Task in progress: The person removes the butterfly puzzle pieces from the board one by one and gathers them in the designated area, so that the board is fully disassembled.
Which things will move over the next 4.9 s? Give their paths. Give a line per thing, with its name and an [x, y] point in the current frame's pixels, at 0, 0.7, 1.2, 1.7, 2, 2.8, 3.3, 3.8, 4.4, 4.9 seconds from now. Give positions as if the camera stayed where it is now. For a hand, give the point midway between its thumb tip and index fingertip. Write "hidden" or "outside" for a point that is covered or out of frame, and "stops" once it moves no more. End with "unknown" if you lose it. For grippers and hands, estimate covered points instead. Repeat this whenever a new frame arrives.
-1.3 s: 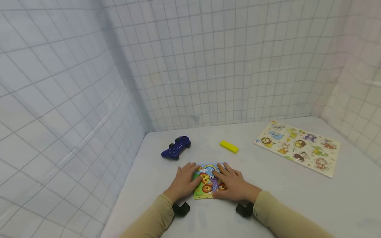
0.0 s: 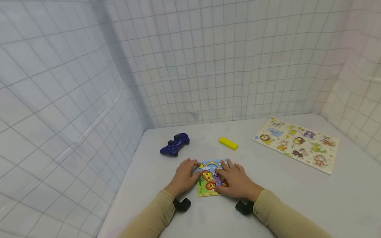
jigsaw piece with yellow sun: [203, 167] [203, 167] [203, 166] [203, 165] [204, 165] [181, 167] [164, 169] stops
left hand: [195, 168] [195, 168] [195, 167] [196, 166] [197, 166] [175, 165] [157, 168] [157, 169] [157, 167] [195, 163]

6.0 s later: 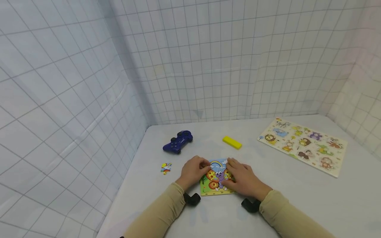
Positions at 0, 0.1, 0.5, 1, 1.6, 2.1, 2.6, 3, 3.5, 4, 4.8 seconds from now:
jigsaw piece with rainbow: [216, 164] [216, 164] [216, 164] [216, 164] [217, 163] [216, 164] [213, 162] [190, 163] [182, 165] stops
left hand: [205, 166] [204, 166] [204, 166] [205, 165] [205, 164] [206, 163] [201, 159] [178, 159] [170, 162] stops

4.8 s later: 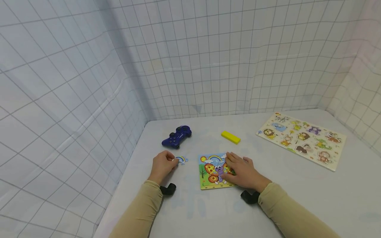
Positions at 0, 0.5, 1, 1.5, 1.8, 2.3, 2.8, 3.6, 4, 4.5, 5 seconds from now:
jigsaw piece with white cloud: [224, 157] [224, 157] [224, 157] [224, 157] [224, 157] [232, 156] [233, 156] [232, 156] [231, 157] [207, 155] [194, 160]
left hand: [170, 159] [172, 159] [189, 153] [220, 160] [220, 161] [221, 161] [222, 160] [222, 160] [220, 158] [197, 156] [185, 161]
right hand: [217, 166] [219, 165] [221, 165] [221, 165] [224, 160] stops

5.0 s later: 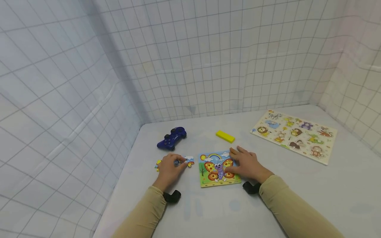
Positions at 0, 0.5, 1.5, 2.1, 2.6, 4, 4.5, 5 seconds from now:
jigsaw piece with yellow wing and green tree: [207, 167] [207, 167] [207, 167] [206, 167] [206, 167] [168, 171] [161, 176] [161, 176]
left hand: [180, 162] [181, 163] [197, 168] [197, 168] [197, 167] [159, 171] [151, 177] [152, 177]
right hand: [221, 161] [220, 161] [217, 162] [207, 178] stops

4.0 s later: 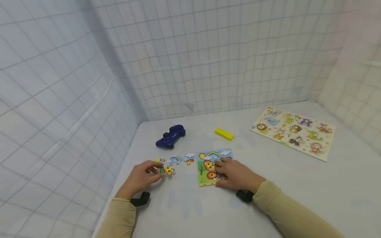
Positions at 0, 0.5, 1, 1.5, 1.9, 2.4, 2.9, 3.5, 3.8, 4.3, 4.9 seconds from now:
jigsaw piece with yellow wing and green tree: [167, 171] [160, 175] stops
left hand: [158, 170] [150, 176] [151, 176] [151, 176] [152, 177] [150, 176] [193, 160] [205, 164] stops

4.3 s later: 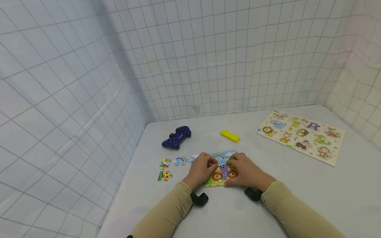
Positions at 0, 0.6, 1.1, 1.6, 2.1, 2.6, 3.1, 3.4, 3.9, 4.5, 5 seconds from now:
jigsaw piece with purple butterfly face: [223, 167] [223, 167] [223, 167] [210, 166] [176, 171] [180, 173] stops
left hand: [211, 164] [211, 162] [213, 161] [198, 160] [166, 166] [171, 167] [174, 169] [174, 169] [175, 169] [175, 169] [178, 163]

